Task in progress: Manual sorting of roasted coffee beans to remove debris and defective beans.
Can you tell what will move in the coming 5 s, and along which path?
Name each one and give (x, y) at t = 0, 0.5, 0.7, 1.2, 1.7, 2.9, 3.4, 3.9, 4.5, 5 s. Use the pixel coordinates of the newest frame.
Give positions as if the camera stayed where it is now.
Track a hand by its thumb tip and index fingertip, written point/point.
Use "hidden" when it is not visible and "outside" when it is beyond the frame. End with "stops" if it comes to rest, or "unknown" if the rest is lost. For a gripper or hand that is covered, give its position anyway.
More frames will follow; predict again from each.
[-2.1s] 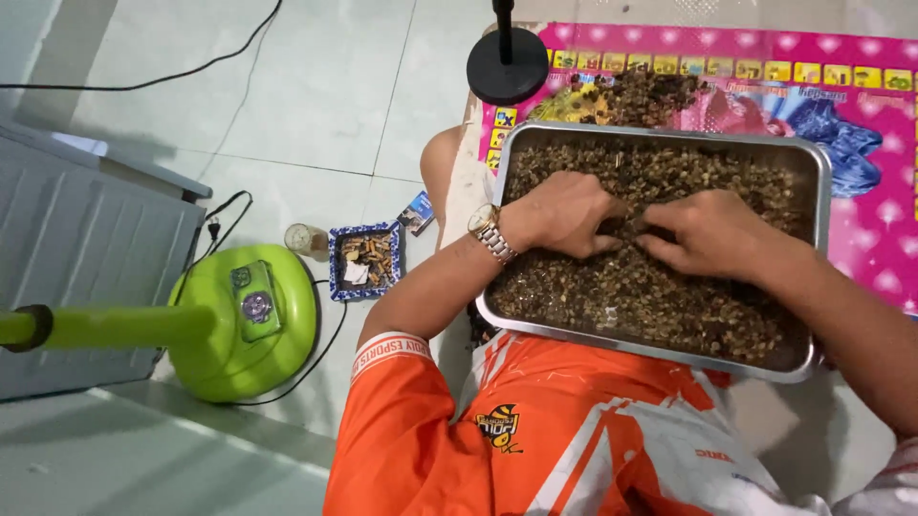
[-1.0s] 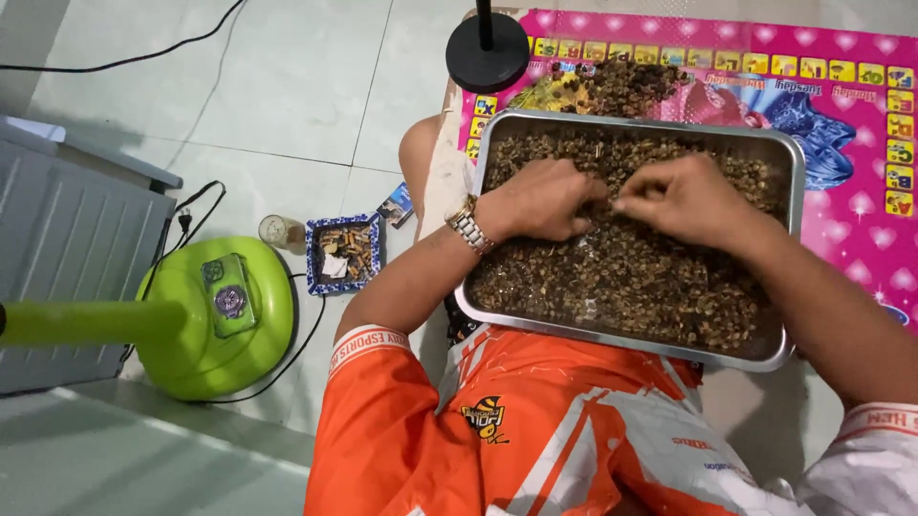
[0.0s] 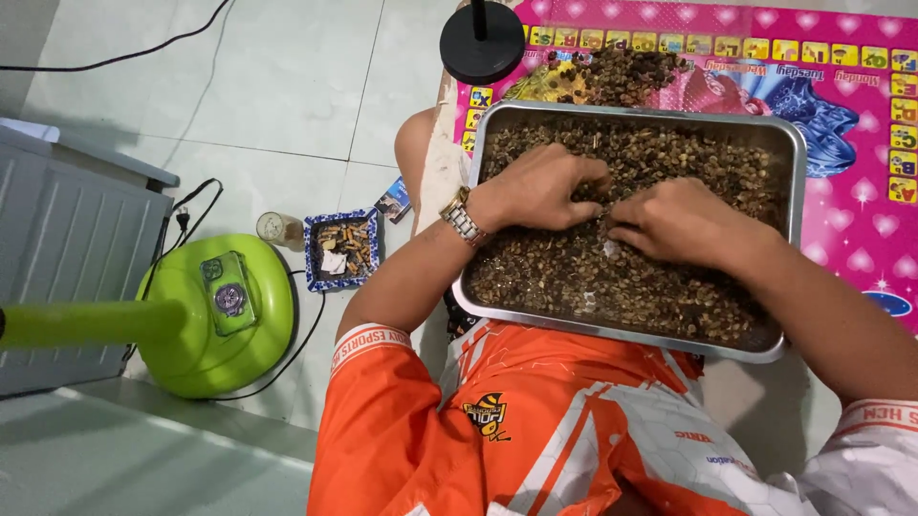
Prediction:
left hand: (591, 204)/(594, 196) (571, 229)/(571, 225) (587, 196)/(584, 200) (587, 232)/(580, 219) (584, 232)/(576, 225) (594, 176)/(580, 182) (577, 219)/(568, 217) (599, 181)/(598, 178) (581, 223)/(576, 225) (594, 192)/(555, 192)
right hand: (620, 230)/(615, 226) (637, 181)/(667, 203) (625, 228)/(622, 224) (615, 232)/(620, 231) (636, 202)/(636, 213) (608, 249)/(620, 220) (616, 224)/(620, 225) (626, 211)/(630, 220) (615, 245)/(614, 238) (624, 201)/(626, 214)

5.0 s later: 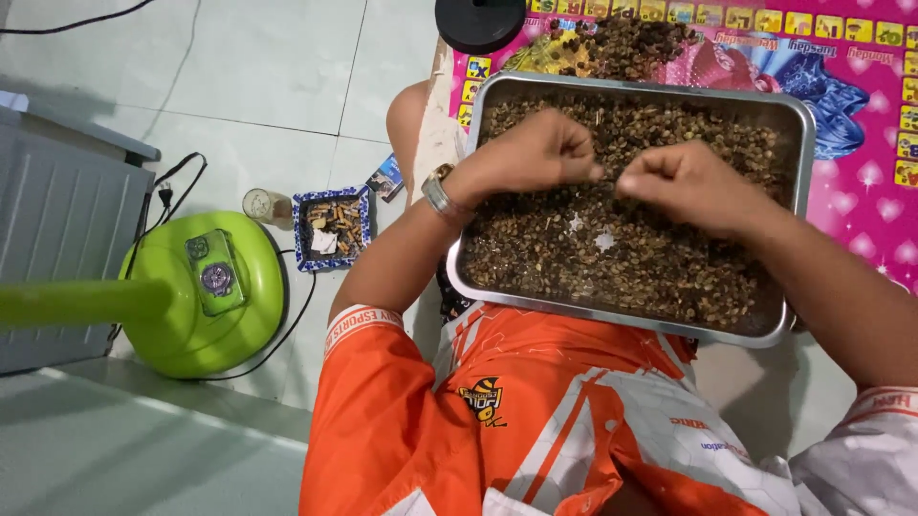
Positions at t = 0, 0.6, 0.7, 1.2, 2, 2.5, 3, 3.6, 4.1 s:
left hand: (597, 177)/(556, 177) (581, 160)/(570, 168) (580, 144)/(566, 157) (585, 165)/(573, 172) (576, 133)/(576, 148) (569, 190)/(590, 171) (596, 142)/(580, 162) (574, 196)/(579, 186) (596, 175)/(589, 175)
right hand: (626, 186)/(628, 199) (622, 210)/(620, 200) (622, 213)/(625, 213) (618, 194)/(618, 191) (645, 165)/(649, 179) (610, 207)/(616, 180) (613, 203)/(613, 206) (609, 207)/(613, 193) (607, 201)/(607, 194)

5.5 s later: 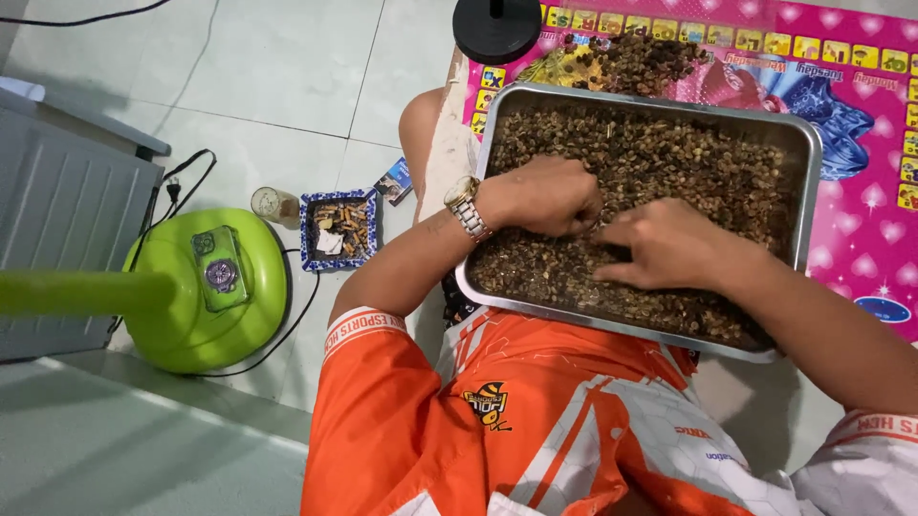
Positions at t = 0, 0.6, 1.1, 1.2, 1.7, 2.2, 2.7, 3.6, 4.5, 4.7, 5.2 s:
small handful of dark coffee beans: hidden (676, 212) hidden hidden hidden (678, 204) (683, 200) (693, 194) hidden hidden (676, 199)
left hand: (580, 226)/(565, 230) (610, 189)/(583, 194) (590, 210)/(574, 213) (604, 198)/(588, 206) (609, 166)/(584, 184) (571, 194)/(583, 192) (603, 169)/(599, 179) (574, 195)/(572, 190) (580, 204)/(577, 201) (580, 202)/(571, 204) (578, 222)/(584, 221)
right hand: (596, 272)/(601, 252) (660, 190)/(654, 196) (611, 227)/(617, 213) (610, 235)/(615, 221) (611, 226)/(621, 225) (650, 175)/(654, 196) (629, 198)/(627, 191) (677, 175)/(670, 183) (620, 213)/(628, 205) (630, 217)/(629, 210) (668, 181)/(646, 201)

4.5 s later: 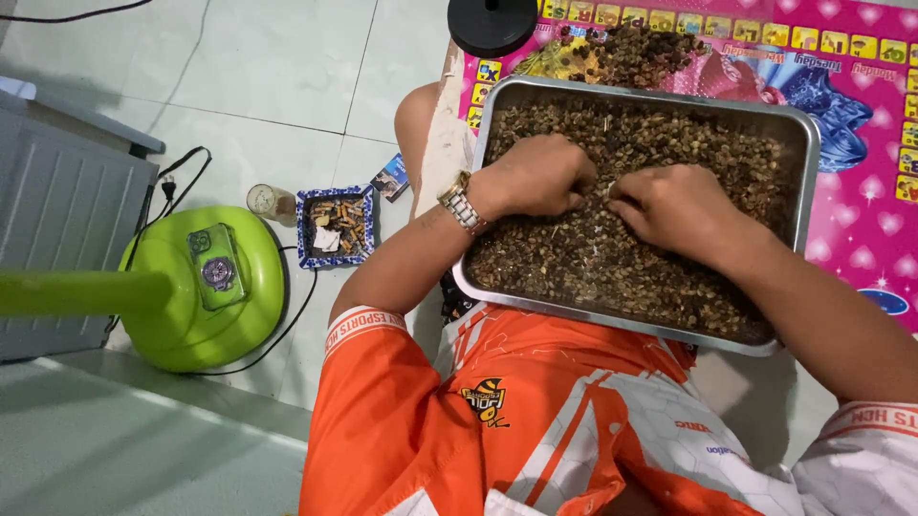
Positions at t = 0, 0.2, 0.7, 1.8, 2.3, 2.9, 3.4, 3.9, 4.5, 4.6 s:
small handful of dark coffee beans: hidden hidden (673, 191) hidden (709, 119) hidden hidden hidden hidden hidden
left hand: (577, 198)/(574, 195) (577, 196)/(568, 198) (575, 217)/(581, 215) (573, 224)/(563, 222) (615, 82)/(594, 111) (619, 83)/(626, 78) (588, 194)/(592, 194) (601, 171)/(601, 171) (587, 204)/(589, 197) (593, 197)/(588, 196)
right hand: (618, 207)/(626, 198) (627, 211)/(626, 203) (665, 173)/(643, 193) (609, 231)/(612, 226) (690, 71)/(676, 107) (660, 116)/(658, 78) (625, 214)/(632, 195) (642, 194)/(638, 196) (621, 229)/(624, 225) (620, 223)/(630, 219)

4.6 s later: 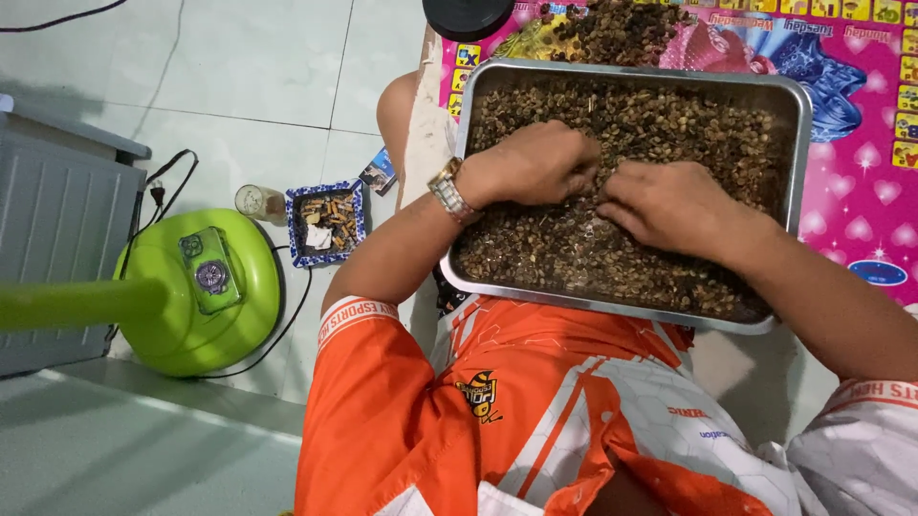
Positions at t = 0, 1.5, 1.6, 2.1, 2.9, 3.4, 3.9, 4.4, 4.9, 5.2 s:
left hand: (582, 182)/(576, 181) (579, 213)/(571, 211) (578, 203)/(572, 206) (588, 207)/(585, 200) (568, 226)/(569, 220) (573, 193)/(568, 196) (572, 210)/(569, 213) (574, 217)/(572, 217) (579, 192)/(571, 185) (578, 189)/(577, 186)
right hand: (611, 207)/(620, 202) (617, 226)/(623, 212) (620, 223)/(618, 211) (624, 214)/(629, 206) (613, 244)/(614, 223) (621, 204)/(634, 200) (629, 215)/(627, 202) (626, 199)/(628, 197) stops

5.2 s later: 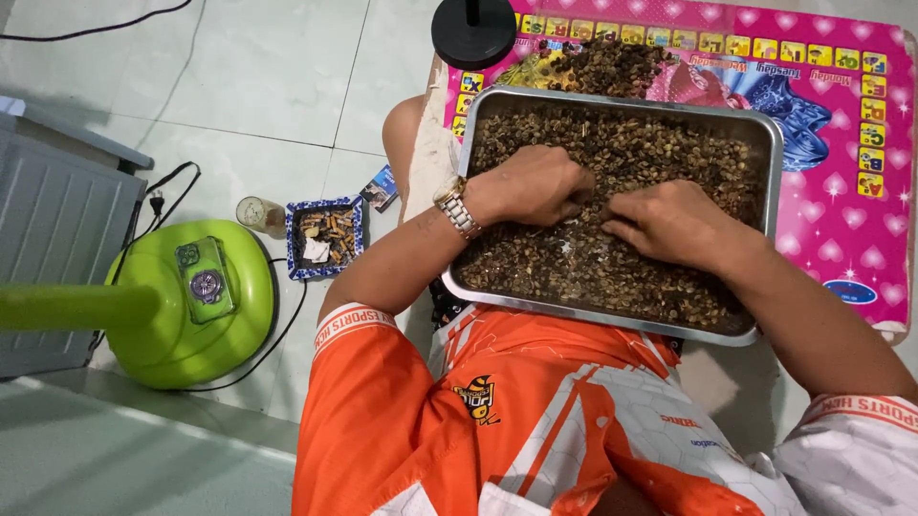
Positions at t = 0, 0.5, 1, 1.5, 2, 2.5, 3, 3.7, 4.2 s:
left hand: (572, 208)/(571, 205) (583, 189)/(572, 194) (573, 203)/(569, 205) (574, 223)/(565, 220) (571, 237)/(562, 226) (576, 197)/(577, 196) (594, 192)/(590, 192) (580, 224)/(577, 221) (602, 177)/(592, 191)
right hand: (617, 224)/(612, 216) (648, 195)/(638, 205) (618, 223)/(625, 223) (614, 226)/(620, 222) (648, 169)/(653, 192) (629, 205)/(641, 195) (643, 187)/(640, 189) (629, 213)/(627, 222) (614, 222)/(616, 202)

